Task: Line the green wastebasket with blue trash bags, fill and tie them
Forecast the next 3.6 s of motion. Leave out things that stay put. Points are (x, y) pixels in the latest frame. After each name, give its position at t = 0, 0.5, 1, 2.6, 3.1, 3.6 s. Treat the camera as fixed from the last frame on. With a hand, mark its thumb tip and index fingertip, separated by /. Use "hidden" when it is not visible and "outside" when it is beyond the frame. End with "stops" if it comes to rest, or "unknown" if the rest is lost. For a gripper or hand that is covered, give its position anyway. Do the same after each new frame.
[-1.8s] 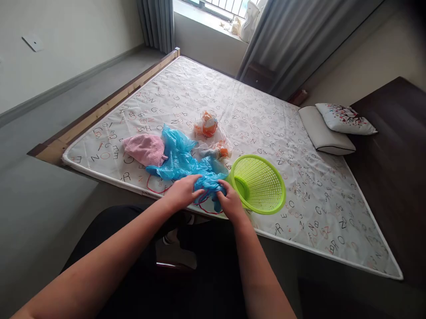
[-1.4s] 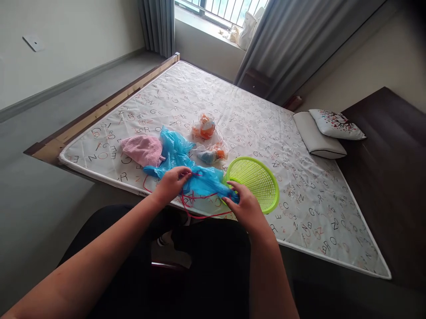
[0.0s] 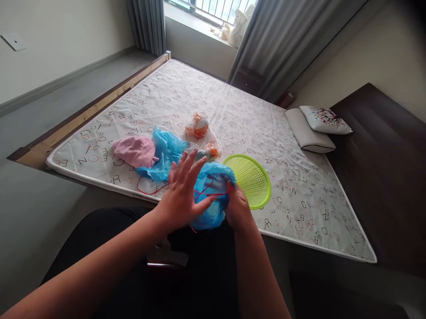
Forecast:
green plastic wastebasket: (248, 181) (248, 181) (248, 181) (248, 181) (248, 181) (215, 193)
blue drawstring trash bag: (212, 193) (209, 204) (237, 183) (229, 188) (227, 184) (206, 193)
left hand: (211, 193)/(198, 157) (200, 184)/(206, 168) unknown
right hand: (228, 179)/(213, 175) (239, 200)/(226, 190) (334, 201)/(329, 193) (271, 198)/(265, 196) (265, 194)/(269, 186) (241, 190)/(240, 185)

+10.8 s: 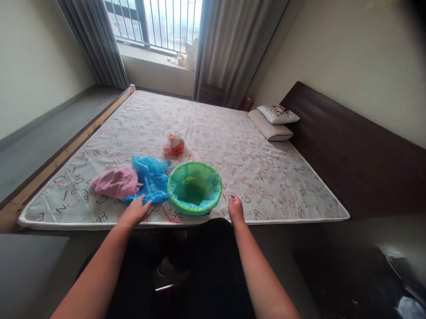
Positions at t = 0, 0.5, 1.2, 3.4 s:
small clear bag of orange and gray scraps: (181, 165) (181, 165) (181, 165) (197, 146)
right hand: (230, 197)/(228, 195) (228, 221)/(238, 209) (228, 224)/(239, 211) (223, 221)/(233, 206)

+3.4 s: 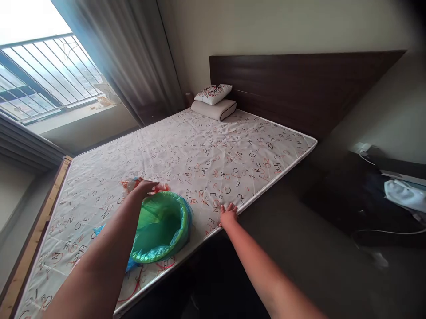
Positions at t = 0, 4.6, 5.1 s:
small clear bag of orange and gray scraps: (143, 186) outside outside
left hand: (161, 180)/(156, 182) outside unknown
right hand: (220, 228)/(223, 206) outside unknown

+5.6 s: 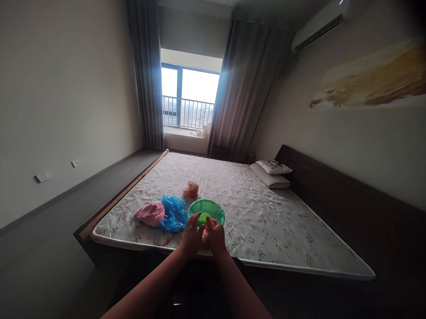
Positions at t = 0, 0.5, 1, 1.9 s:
small clear bag of orange and gray scraps: (204, 230) (215, 195) (204, 224) (204, 224)
left hand: (204, 224)/(204, 218) (161, 246)/(166, 238) (154, 250)/(157, 249) (155, 248)/(157, 252)
right hand: (210, 213)/(210, 226) (217, 201)/(216, 198) (206, 238)/(209, 230) (213, 242)/(210, 229)

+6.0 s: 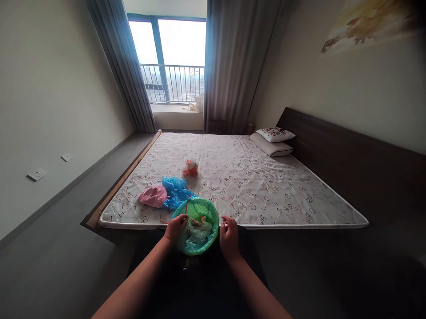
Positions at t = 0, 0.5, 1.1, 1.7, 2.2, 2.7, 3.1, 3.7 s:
green plastic wastebasket: (195, 227) (187, 230) (186, 226) (190, 201) (200, 210) stops
blue drawstring trash bag: (195, 228) (186, 231) (183, 222) (188, 197) (198, 202) (208, 202) (207, 200) (205, 204)
left hand: (186, 220)/(188, 220) (174, 216)/(170, 213) (192, 235)/(194, 236) (201, 213)/(203, 212) (208, 216)/(210, 216) (196, 197)/(194, 192) (181, 193)/(179, 197) (177, 180)/(177, 170)
right hand: (222, 223)/(220, 217) (204, 225)/(205, 224) (207, 219)/(210, 218) (201, 211)/(203, 211) (218, 207)/(223, 209) (229, 199)/(234, 200) (237, 193)/(240, 191) (231, 186)/(233, 179)

